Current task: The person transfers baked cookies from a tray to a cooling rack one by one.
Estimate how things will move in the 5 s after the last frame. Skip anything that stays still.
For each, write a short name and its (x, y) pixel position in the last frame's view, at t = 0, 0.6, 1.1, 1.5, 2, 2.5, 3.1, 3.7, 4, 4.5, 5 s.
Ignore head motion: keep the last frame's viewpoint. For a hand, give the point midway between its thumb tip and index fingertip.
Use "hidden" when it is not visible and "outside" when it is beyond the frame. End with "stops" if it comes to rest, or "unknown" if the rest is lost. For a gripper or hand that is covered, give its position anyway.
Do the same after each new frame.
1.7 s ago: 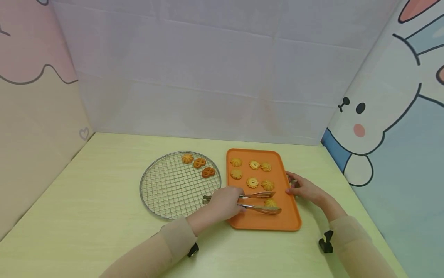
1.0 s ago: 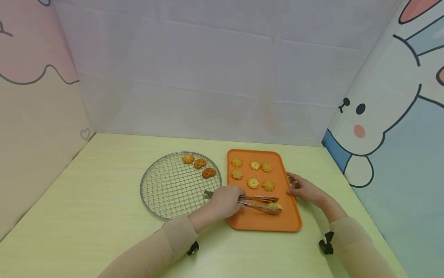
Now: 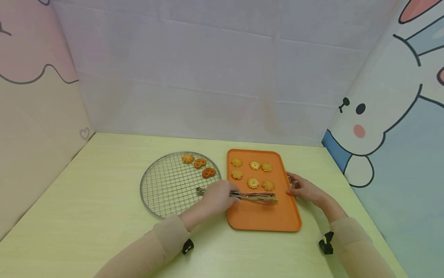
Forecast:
metal tongs: (238, 195) (229, 190) (213, 185) (196, 182) (179, 183) (173, 182) (172, 186) (177, 182) (182, 176) (197, 170) (211, 170)
golden swirl cookie: (270, 199) (264, 193) (251, 186) (234, 182) (215, 180) (209, 180) (208, 186) (210, 191) stops
left hand: (240, 199) (232, 193) (217, 188) (199, 185) (182, 185) (177, 183) (175, 189) (180, 184) (187, 178) (201, 172) (215, 174)

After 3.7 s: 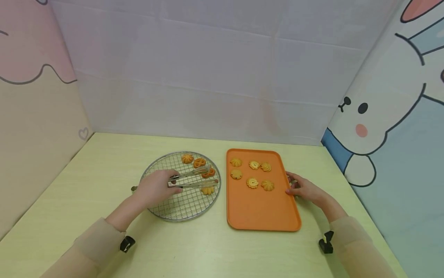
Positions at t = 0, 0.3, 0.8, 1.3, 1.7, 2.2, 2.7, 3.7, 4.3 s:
metal tongs: (176, 182) (182, 176) (196, 170) (211, 170) (214, 168) (215, 167) (214, 169) (211, 167) (200, 160)
golden flower-shaped cookie: (237, 175) (237, 175) (237, 175) (237, 175) (237, 175) (237, 175) (238, 175) (237, 170) (230, 160)
left hand: (180, 184) (187, 178) (201, 172) (215, 174) (218, 171) (219, 172) (218, 172) (214, 173) (204, 161)

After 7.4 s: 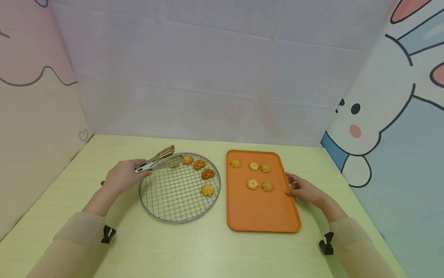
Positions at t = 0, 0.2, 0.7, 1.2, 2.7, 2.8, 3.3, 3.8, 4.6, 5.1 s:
metal tongs: (143, 168) (145, 167) (158, 164) (179, 168) (223, 185) (225, 185) (227, 184) (229, 184) (227, 182) (219, 178)
pale ring cookie: (253, 185) (253, 185) (253, 185) (253, 185) (253, 185) (253, 185) (253, 185) (254, 184) (253, 182) (248, 177)
left hand: (148, 167) (151, 166) (163, 164) (185, 168) (227, 188) (228, 187) (232, 186) (233, 186) (230, 185) (223, 181)

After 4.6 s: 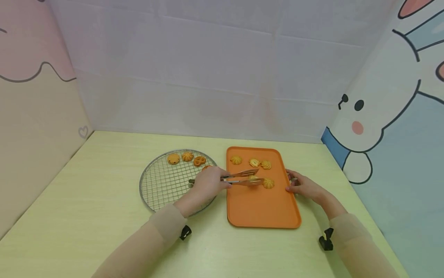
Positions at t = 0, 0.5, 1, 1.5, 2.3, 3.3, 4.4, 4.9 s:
metal tongs: (227, 179) (219, 176) (205, 170) (187, 166) (164, 174) (161, 179) (173, 171) (194, 173)
pale ring cookie: (253, 179) (248, 174) (239, 166) (223, 159) (197, 162) (193, 172) stops
left hand: (230, 182) (223, 178) (212, 172) (193, 169) (170, 173) (167, 179) (179, 172) (200, 174)

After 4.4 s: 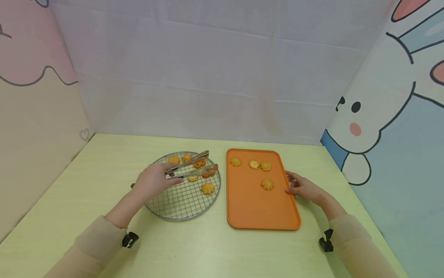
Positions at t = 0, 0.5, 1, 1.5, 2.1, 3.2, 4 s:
metal tongs: (173, 172) (194, 175) (211, 173) (226, 173) (237, 179) (242, 182) (241, 181)
left hand: (179, 174) (200, 176) (217, 176) (232, 175) (239, 181) stops

